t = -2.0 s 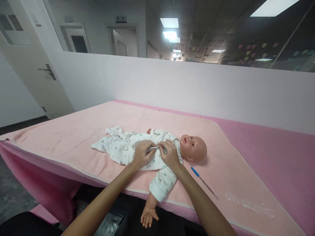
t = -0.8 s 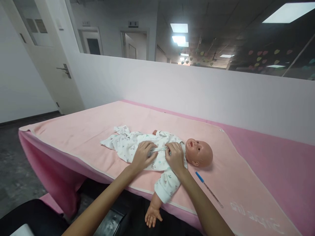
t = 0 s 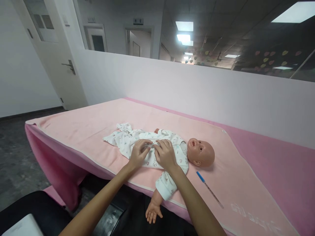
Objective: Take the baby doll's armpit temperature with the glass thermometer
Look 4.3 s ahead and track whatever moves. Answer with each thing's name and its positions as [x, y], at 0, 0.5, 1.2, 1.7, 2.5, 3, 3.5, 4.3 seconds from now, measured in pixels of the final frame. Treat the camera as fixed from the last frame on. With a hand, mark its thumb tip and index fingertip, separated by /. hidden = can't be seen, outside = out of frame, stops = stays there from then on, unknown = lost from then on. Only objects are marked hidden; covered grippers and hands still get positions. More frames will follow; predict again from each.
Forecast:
left hand: [150, 146]/[152, 144] [150, 150]/[155, 144] [150, 148]/[154, 147] [148, 148]/[152, 147] [150, 147]/[150, 148] [149, 143]/[148, 141] [147, 142]/[145, 138] [145, 142]/[143, 139]
right hand: [157, 149]/[153, 147] [156, 148]/[154, 148] [156, 148]/[154, 148] [156, 147]/[154, 148] [161, 146]/[160, 146] [166, 145]/[164, 146] [177, 146]/[173, 141] [193, 160]/[187, 156]

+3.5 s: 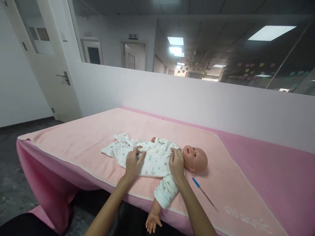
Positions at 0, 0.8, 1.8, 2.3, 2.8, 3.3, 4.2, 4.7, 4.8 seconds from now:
glass thermometer with blue tip: [205, 194] [205, 194] [211, 184] [240, 171] [192, 166] [220, 180] [199, 189] stops
left hand: [145, 151]/[143, 148] [143, 151]/[141, 149] [177, 149]/[176, 152] [176, 149]/[175, 153] [175, 149]/[175, 153] [176, 151]/[176, 154] [172, 151]/[173, 153] stops
right hand: [173, 153]/[169, 149] [188, 166]/[182, 163] [212, 178]/[210, 185] [228, 164]/[228, 170] [213, 146]/[205, 156] [207, 164]/[206, 177] [174, 151]/[169, 144] [176, 152]/[173, 146] [176, 152]/[173, 146]

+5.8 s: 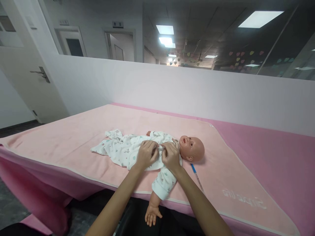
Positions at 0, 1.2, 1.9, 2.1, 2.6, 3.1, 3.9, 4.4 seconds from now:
left hand: [157, 148]/[159, 149] [156, 146]/[158, 147] [157, 147]/[157, 142] [155, 147]/[155, 147] [144, 147]/[146, 149] [146, 150]/[147, 149] [148, 147]/[148, 148] [133, 137]/[134, 135]

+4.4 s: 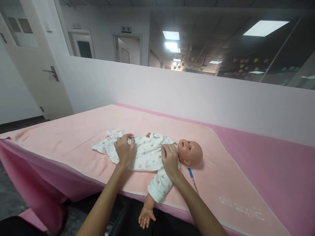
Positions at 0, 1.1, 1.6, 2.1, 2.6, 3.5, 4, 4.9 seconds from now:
glass thermometer with blue tip: [194, 182] [194, 184] [201, 176] [172, 139] hidden hidden hidden hidden
white patterned baby onesie: [143, 153] [138, 148] [141, 149] [145, 145] [146, 143] [146, 153] [142, 152] [142, 152]
left hand: [133, 137]/[134, 136] [164, 145]/[162, 149] [162, 133]/[161, 137] [168, 127]/[167, 130] [172, 128]/[172, 132] [162, 128]/[162, 130] [163, 135]/[158, 140] [162, 136]/[156, 142]
right hand: [164, 148]/[161, 147] [196, 194]/[199, 193] [208, 185]/[208, 187] [176, 139]/[174, 144] [172, 136]/[170, 136] [184, 140]/[182, 140] [193, 139]/[190, 140] [199, 141]/[192, 143]

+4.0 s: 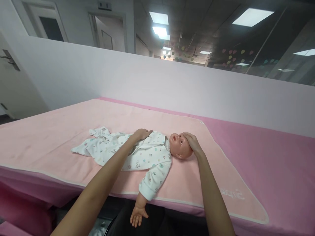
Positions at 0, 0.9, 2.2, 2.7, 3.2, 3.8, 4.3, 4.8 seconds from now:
left hand: [153, 131]/[148, 136] [152, 133]/[146, 138] [152, 134]/[145, 137] [151, 134]/[145, 137] [151, 134]/[145, 137] [151, 134]/[145, 137] [152, 134]/[145, 136] [159, 135]/[159, 132]
right hand: [183, 133]/[180, 135] [189, 136]/[182, 137] [193, 134]/[190, 133] [188, 134]/[184, 136] [191, 134]/[188, 133] [190, 134]/[186, 136] [190, 134]/[180, 138] [190, 134]/[185, 137]

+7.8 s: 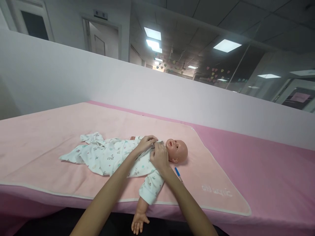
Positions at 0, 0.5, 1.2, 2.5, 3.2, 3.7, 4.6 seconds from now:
left hand: [157, 140]/[158, 142] [158, 144]/[159, 145] [159, 146]/[160, 147] [157, 149]/[161, 143] [139, 159]/[140, 150] [135, 151]/[143, 144] [145, 153]/[146, 150]
right hand: [155, 151]/[153, 147] [160, 149]/[158, 147] [160, 149]/[157, 148] [159, 151]/[154, 148] [150, 153]/[146, 152] stops

